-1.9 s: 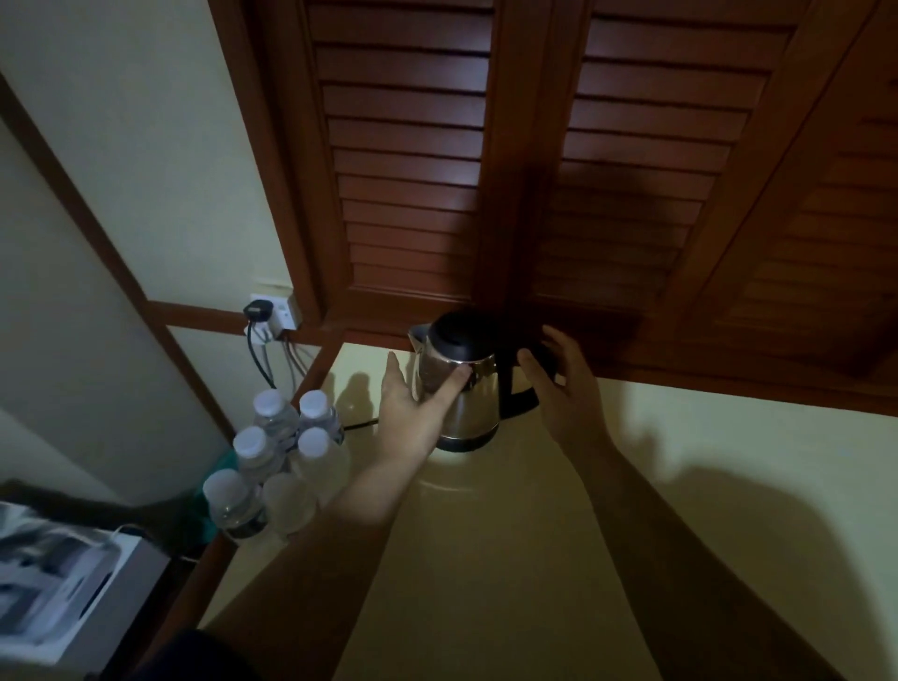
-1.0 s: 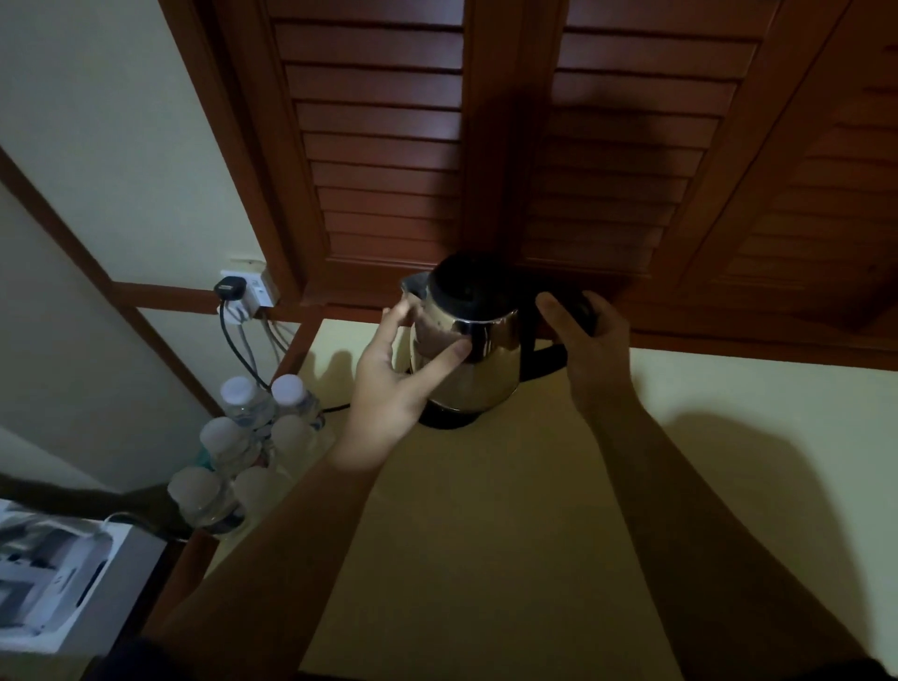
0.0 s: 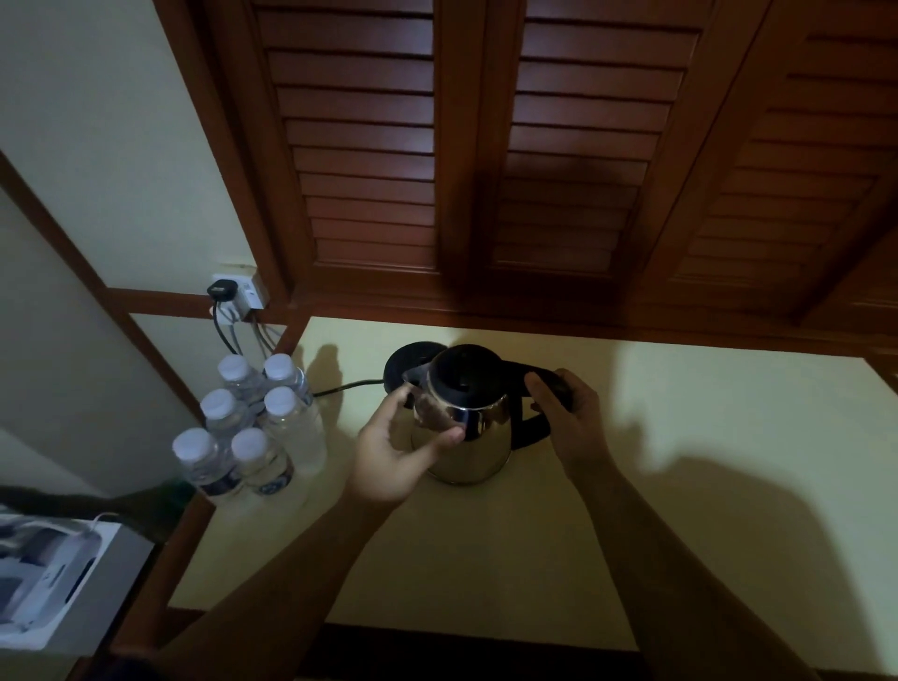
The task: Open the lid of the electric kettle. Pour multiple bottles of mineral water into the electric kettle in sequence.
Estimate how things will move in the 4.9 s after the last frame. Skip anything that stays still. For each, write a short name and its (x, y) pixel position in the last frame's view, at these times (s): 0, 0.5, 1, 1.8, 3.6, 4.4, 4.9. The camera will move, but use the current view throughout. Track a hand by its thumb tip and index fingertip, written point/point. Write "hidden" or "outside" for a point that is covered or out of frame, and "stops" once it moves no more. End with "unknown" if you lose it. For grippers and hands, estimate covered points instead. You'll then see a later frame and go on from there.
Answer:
clear water bottle with blue label: (264, 466) (264, 466) (264, 466) (264, 466) (400, 503) (453, 522) (451, 514)
white bottle cap: (250, 444) (250, 444) (250, 444) (250, 444) (385, 481) hidden hidden
left hand: (462, 434)/(424, 382) (465, 444)/(432, 379) (467, 436)/(429, 376) (469, 437)/(429, 377) (391, 497)/(386, 480) unknown
right hand: (525, 373)/(529, 390) (463, 412)/(455, 349) (458, 408)/(464, 366) (554, 372)/(611, 323) (369, 524)/(401, 474) (421, 544)/(440, 496) (414, 544)/(438, 488)

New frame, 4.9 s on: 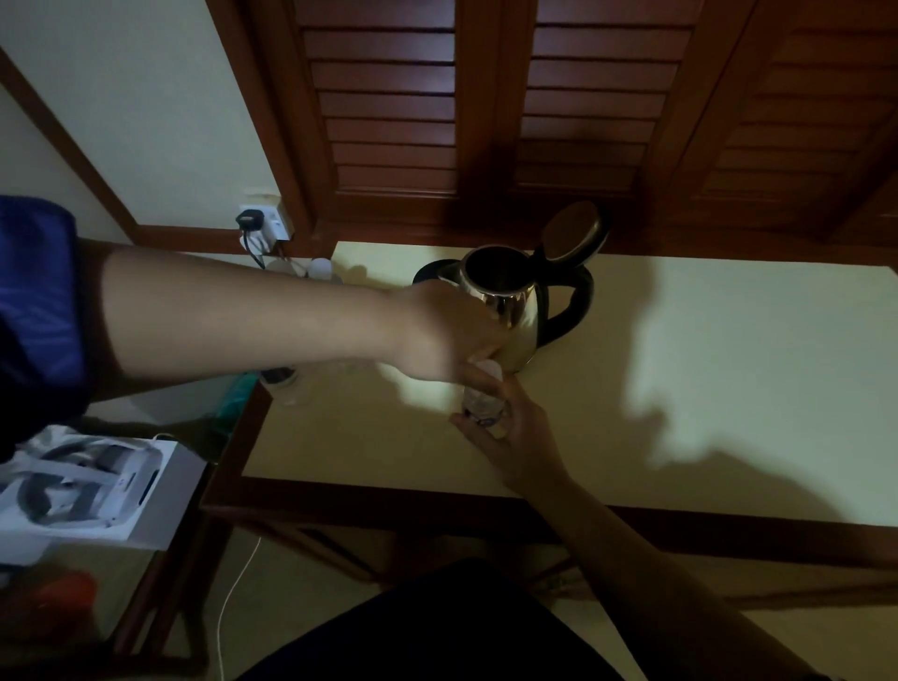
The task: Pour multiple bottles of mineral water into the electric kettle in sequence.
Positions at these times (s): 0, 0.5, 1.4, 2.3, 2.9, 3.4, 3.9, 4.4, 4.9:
stainless steel electric kettle: (501, 300) (501, 300) (501, 300) (486, 309) stops
clear water bottle with blue label: (484, 400) (487, 404) (498, 404) (531, 310) (541, 292) stops
white bottle cap: hidden (489, 373) (428, 425) (421, 429) stops
right hand: (454, 416)/(474, 370) (457, 430)/(482, 388) (465, 428)/(492, 393) (503, 331)/(541, 267) (521, 319)/(543, 250) (525, 316)/(535, 249) (530, 316)/(531, 252) (536, 316)/(534, 261) (526, 311)/(531, 262)

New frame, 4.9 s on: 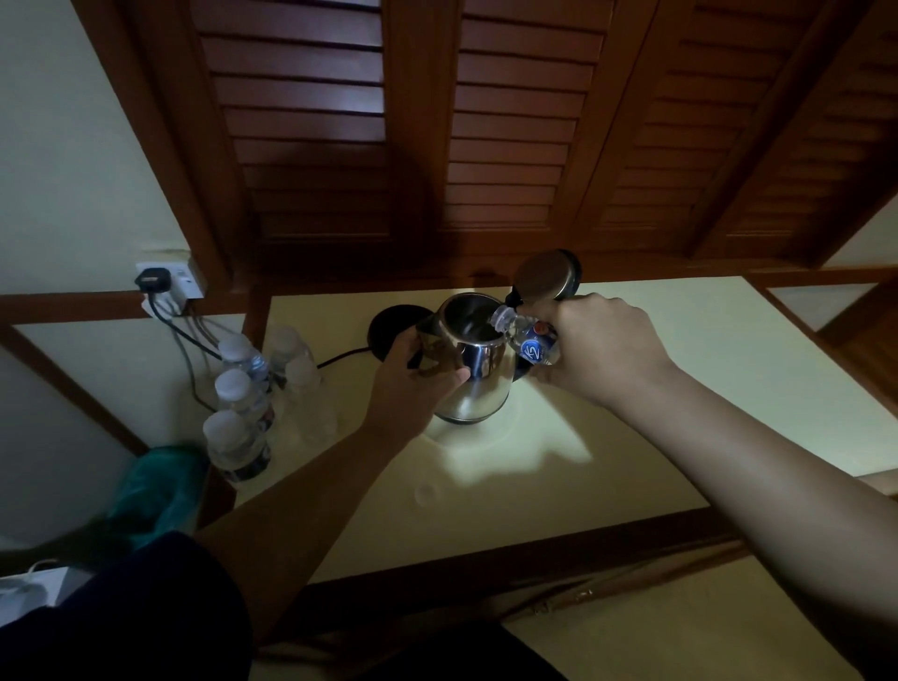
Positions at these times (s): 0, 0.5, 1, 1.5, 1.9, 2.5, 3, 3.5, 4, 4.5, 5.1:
clear water bottle with blue label: (533, 340) (532, 335) (528, 330) (515, 315) (505, 310) (506, 303) (518, 445) (517, 466) (514, 462) (543, 460) (609, 437)
white bottle cap: (425, 496) (425, 496) (425, 496) (425, 496) (425, 496) (425, 496) (425, 496) (436, 452) (529, 434) (552, 434) (614, 410)
left hand: (459, 375)/(442, 338) (462, 373)/(444, 335) (462, 373)/(444, 338) (462, 374)/(441, 335) (462, 374)/(440, 338) (462, 374)/(441, 336) (459, 509)/(452, 466) (457, 461)/(443, 444) (544, 448)/(522, 419) (555, 450)/(543, 423) (629, 395)/(580, 430)
right hand: (524, 362)/(520, 314) (529, 357)/(525, 316) (536, 355)/(535, 316) (529, 333)/(524, 298) (519, 311)/(487, 297) (513, 306)/(485, 269) (493, 468)/(520, 408) (491, 489)/(518, 434) (493, 485)/(512, 424) (532, 484)/(529, 417) (604, 460)/(594, 395)

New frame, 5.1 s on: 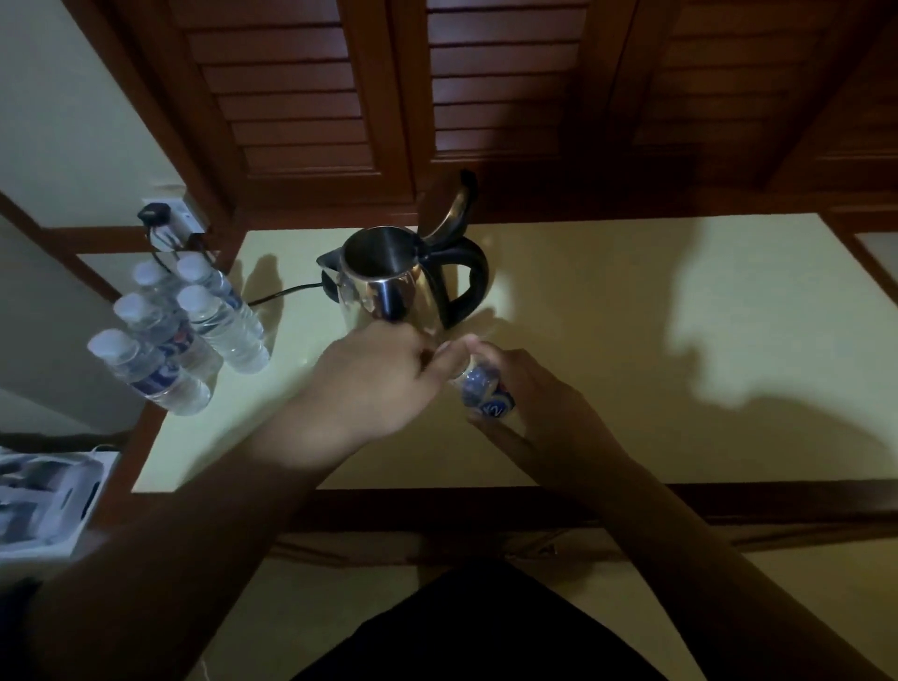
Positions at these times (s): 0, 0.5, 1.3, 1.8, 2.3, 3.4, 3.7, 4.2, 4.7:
clear water bottle with blue label: (485, 389) (569, 398) (831, 254) (853, 193) (847, 182) hidden hidden hidden hidden
clear plastic water bottle: (226, 330) (226, 330) (226, 330) (226, 330) (226, 330) (226, 330) (226, 330) (246, 336) (299, 371)
white bottle cap: (457, 357) (561, 359) (877, 216) (897, 154) (891, 142) hidden hidden hidden hidden
white bottle cap: (195, 299) (195, 299) (195, 299) (195, 299) (195, 299) (195, 299) (195, 299) (220, 316) (250, 336)
left hand: (477, 341)/(441, 378) (565, 366)/(558, 359) (734, 296)/(710, 249) (739, 280)/(708, 247) (737, 282)/(708, 248) (287, 401)/(279, 362) (155, 385)/(147, 349) (187, 304)/(191, 279) (244, 343)/(264, 331)
right hand: (473, 413)/(479, 342) (549, 418)/(564, 361) (814, 262)/(874, 225) (836, 200)/(878, 176) (826, 204)/(880, 172) (336, 397)/(337, 351) (217, 388)/(233, 335) (206, 354)/(228, 322) (265, 390)/(278, 342)

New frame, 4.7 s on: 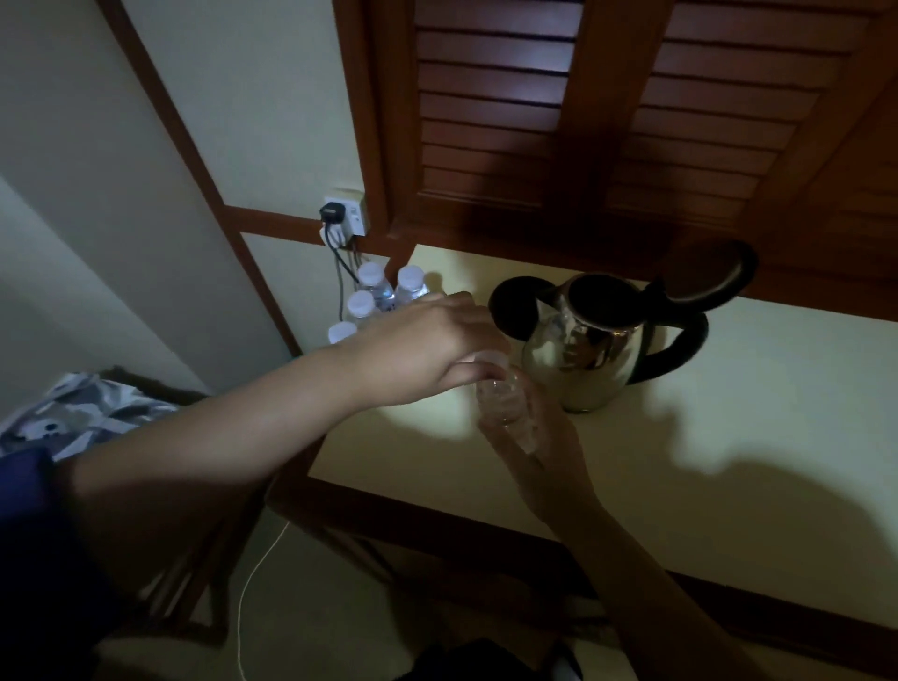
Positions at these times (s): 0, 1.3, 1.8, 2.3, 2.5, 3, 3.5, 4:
clear plastic water bottle: (502, 400) (601, 444) (620, 445) (599, 444) (596, 428) (657, 345) stops
white bottle cap: (490, 361) (630, 407) (666, 398) (511, 436) (496, 436) stops
left hand: (501, 369)/(502, 358) (625, 417)/(653, 397) (703, 400)/(636, 388) (516, 446)/(508, 428) (504, 455)/(501, 418) (585, 359)/(549, 283) (586, 353)/(562, 285) (580, 352)/(552, 282)
right hand: (486, 415)/(500, 369) (594, 470)/(611, 407) (605, 472)/(615, 411) (590, 462)/(601, 421) (579, 447)/(608, 408) (629, 355)/(661, 319) (631, 354)/(675, 300) (630, 362)/(664, 311)

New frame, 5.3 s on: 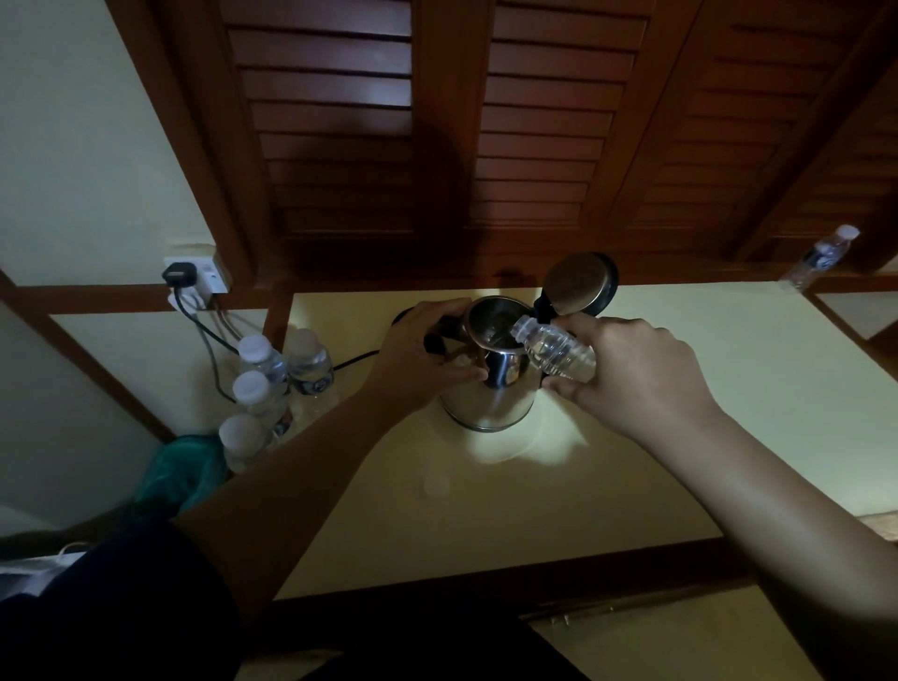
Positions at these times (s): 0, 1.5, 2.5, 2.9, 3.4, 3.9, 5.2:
clear plastic water bottle: (557, 351) (555, 342) (538, 336) (526, 330) (545, 327) (548, 467) (555, 458)
white bottle cap: (436, 486) (436, 486) (436, 486) (436, 486) (436, 486) (436, 486) (523, 423)
left hand: (483, 373)/(469, 303) (483, 370)/(473, 301) (482, 373)/(468, 304) (484, 374)/(469, 303) (476, 366)/(450, 309) (455, 507)/(438, 470) (533, 424)/(520, 421)
right hand: (543, 379)/(554, 321) (545, 366)/(560, 314) (541, 339)/(550, 312) (520, 325)/(539, 313) (532, 355)/(539, 295) (508, 491)/(539, 446) (535, 481)/(554, 430)

